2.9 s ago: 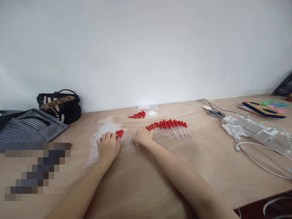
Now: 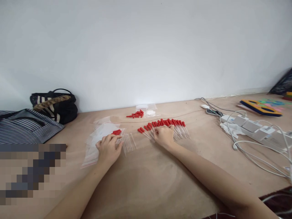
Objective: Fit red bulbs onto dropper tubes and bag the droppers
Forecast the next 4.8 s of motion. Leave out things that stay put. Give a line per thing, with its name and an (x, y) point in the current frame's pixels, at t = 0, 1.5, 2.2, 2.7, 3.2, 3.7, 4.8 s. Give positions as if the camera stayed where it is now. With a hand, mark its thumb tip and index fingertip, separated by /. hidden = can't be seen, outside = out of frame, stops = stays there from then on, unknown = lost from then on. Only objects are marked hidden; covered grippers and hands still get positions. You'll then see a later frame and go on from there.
red rubber bulb: hidden hidden (145, 150) (142, 152) (142, 154) (143, 156) (154, 124)
clear dropper tube: hidden (144, 132) (154, 150) (152, 152) (152, 153) (152, 154) hidden
left hand: (122, 141)/(121, 138) (118, 131)/(116, 134) (144, 151)/(148, 151) (145, 152)/(146, 152) (145, 154)/(148, 153) (146, 157)/(149, 154) (118, 138)/(116, 136)
right hand: (156, 131)/(156, 135) (149, 136)/(147, 135) (161, 152)/(155, 151) (158, 155)/(152, 154) (163, 155)/(151, 152) (162, 156)/(151, 154) (158, 127)/(157, 128)

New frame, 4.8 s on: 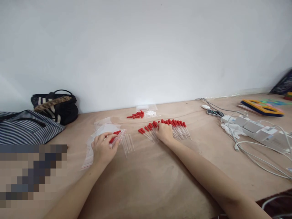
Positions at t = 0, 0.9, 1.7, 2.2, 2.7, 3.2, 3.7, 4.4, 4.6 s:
red rubber bulb: hidden (109, 141) (142, 147) (142, 148) (142, 153) (142, 157) (146, 139) hidden hidden
clear dropper tube: hidden hidden (156, 145) (151, 147) (151, 151) (152, 154) (155, 140) hidden hidden
left hand: (118, 139)/(117, 137) (112, 139)/(110, 140) (143, 149)/(146, 146) (145, 150)/(146, 147) (146, 153)/(147, 151) (148, 158)/(149, 156) (134, 147)/(132, 139) (113, 142)/(112, 140) (111, 140)/(109, 138)
right hand: (159, 128)/(158, 129) (132, 141)/(134, 140) (164, 148)/(155, 144) (156, 153)/(149, 150) (161, 154)/(150, 151) (159, 155)/(149, 155) (157, 141)/(154, 142) (149, 129)/(152, 128) (133, 138)/(137, 139)

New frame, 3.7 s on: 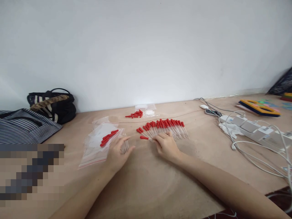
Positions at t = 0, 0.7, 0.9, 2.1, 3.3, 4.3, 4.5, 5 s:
red rubber bulb: hidden (106, 142) (105, 141) (142, 149) (142, 154) (139, 156) (139, 156) hidden
clear dropper tube: hidden hidden hidden (154, 146) (150, 152) (149, 154) (149, 154) hidden
left hand: (132, 146)/(130, 138) (111, 141)/(110, 140) (108, 140)/(106, 138) (143, 150)/(146, 151) (144, 154)/(148, 153) (145, 156)/(146, 154) (145, 156)/(146, 153) (119, 140)/(118, 137)
right hand: (155, 140)/(152, 141) (147, 128)/(150, 128) (131, 138)/(135, 139) (160, 149)/(152, 146) (160, 154)/(147, 152) (153, 153)/(150, 155) (151, 154)/(148, 155) (153, 131)/(153, 134)

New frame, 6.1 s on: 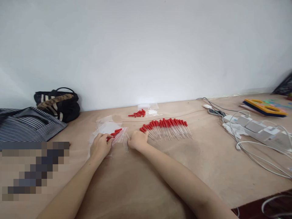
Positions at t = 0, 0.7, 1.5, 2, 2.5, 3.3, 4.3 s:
red rubber bulb: (109, 139) (140, 145) (140, 147) (142, 151) (142, 154) hidden hidden
clear dropper tube: hidden (156, 140) (151, 147) (152, 149) (151, 152) hidden hidden
left hand: (112, 138)/(112, 138) (140, 146)/(143, 145) (144, 147)/(146, 146) (148, 152)/(149, 150) (149, 154)/(149, 151) (118, 137)/(116, 134) (111, 137)/(110, 135)
right hand: (130, 140)/(133, 140) (159, 140)/(158, 142) (158, 151)/(151, 148) (163, 151)/(151, 148) (160, 152)/(149, 151) (151, 131)/(153, 135) (125, 142)/(130, 139)

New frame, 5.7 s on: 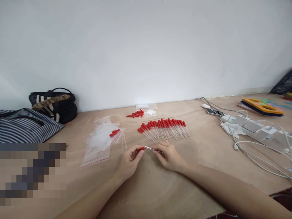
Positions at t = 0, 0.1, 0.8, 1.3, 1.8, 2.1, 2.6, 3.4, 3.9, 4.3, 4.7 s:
red rubber bulb: (141, 149) (141, 149) (140, 151) (141, 155) (140, 155) (149, 132) hidden hidden hidden hidden hidden
clear dropper tube: (151, 148) (151, 149) (149, 151) (151, 154) (149, 154) (157, 136) hidden hidden hidden hidden hidden
red rubber bulb: (113, 134) (113, 134) (113, 134) (113, 134) (113, 134) (113, 134) (113, 134) (108, 136) (123, 137) (142, 149) (142, 149)
clear dropper tube: (125, 142) (125, 142) (125, 142) (125, 142) (125, 142) (125, 142) (125, 142) (133, 136) (138, 132) (156, 143) (151, 146)
left hand: (143, 152)/(145, 149) (143, 152)/(145, 150) (144, 152)/(145, 148) (145, 157)/(147, 153) (146, 157)/(147, 153) (135, 147)/(133, 139) (116, 141)/(114, 137) (112, 136)/(112, 136) (124, 139)/(127, 135) (144, 152)/(145, 150) (144, 152)/(144, 151)
right hand: (155, 152)/(150, 151) (155, 152)/(150, 151) (154, 154)/(150, 155) (158, 154)/(149, 153) (154, 154)/(147, 155) (158, 138)/(155, 139) (159, 128)/(159, 128) (125, 141)/(127, 140) (143, 138)/(142, 137) (162, 147)/(155, 145) (157, 150)/(152, 149)

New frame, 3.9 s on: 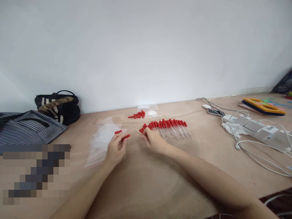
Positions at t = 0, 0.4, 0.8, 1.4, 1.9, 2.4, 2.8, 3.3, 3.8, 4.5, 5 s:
red rubber bulb: (126, 137) (144, 148) (145, 148) (143, 150) (144, 154) (144, 155) (145, 149) hidden hidden hidden hidden
clear dropper tube: (140, 133) (158, 143) (153, 146) (152, 150) (153, 152) (153, 153) (154, 149) hidden hidden hidden hidden
red rubber bulb: (118, 132) (118, 132) (118, 132) (118, 132) (118, 132) (118, 132) (118, 132) (118, 132) (118, 132) (122, 131) (144, 145)
clear dropper tube: (125, 154) (125, 154) (125, 154) (125, 154) (125, 154) (125, 154) (125, 154) (125, 154) (125, 154) (134, 138) (156, 141)
left hand: (127, 139)/(129, 136) (146, 152)/(147, 150) (146, 152)/(147, 151) (147, 151)/(147, 149) (149, 156)/(149, 154) (149, 157)/(149, 155) (146, 151)/(145, 143) (120, 139)/(119, 135) (116, 135)/(115, 131) (122, 132)/(123, 129) (147, 147)/(148, 147)
right hand: (145, 138)/(144, 137) (164, 147)/(157, 145) (159, 150)/(154, 149) (157, 154)/(153, 154) (162, 153)/(152, 152) (157, 154)/(150, 155) (158, 148)/(154, 148) (163, 127)/(163, 128) (134, 141)/(138, 142) (137, 143)/(138, 140) (161, 146)/(156, 146)

